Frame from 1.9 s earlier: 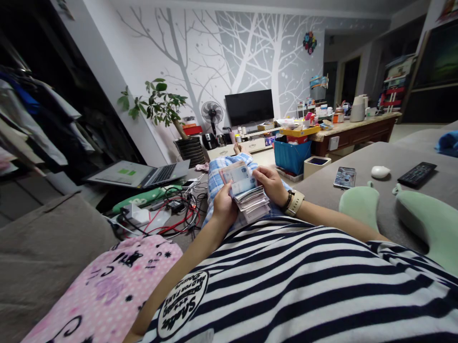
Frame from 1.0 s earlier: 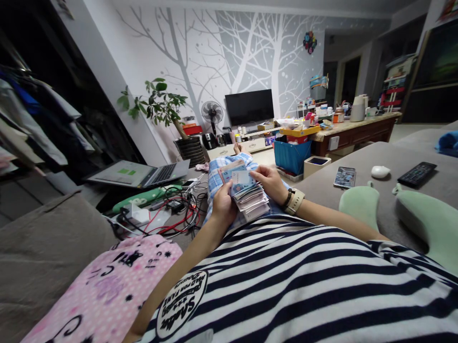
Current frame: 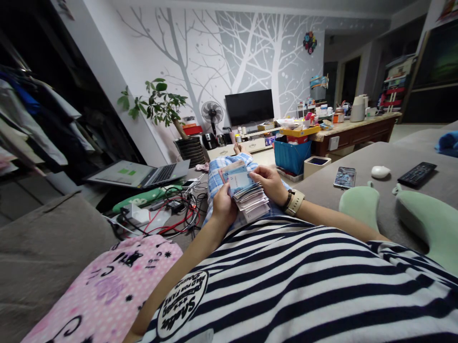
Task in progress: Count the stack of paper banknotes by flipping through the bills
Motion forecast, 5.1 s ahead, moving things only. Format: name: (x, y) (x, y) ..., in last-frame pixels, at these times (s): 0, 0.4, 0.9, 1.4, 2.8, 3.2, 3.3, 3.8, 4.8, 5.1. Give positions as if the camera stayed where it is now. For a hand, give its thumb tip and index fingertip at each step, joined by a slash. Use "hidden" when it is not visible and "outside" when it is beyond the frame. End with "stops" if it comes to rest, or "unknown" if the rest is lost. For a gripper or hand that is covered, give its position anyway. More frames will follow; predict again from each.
right hand: (241, 173)/(254, 179) (244, 170)/(256, 180) (239, 170)/(256, 179) (240, 170)/(256, 180) (243, 171)/(257, 180) (246, 166)/(257, 182) (249, 164)/(255, 182) (240, 169)/(256, 177) stops

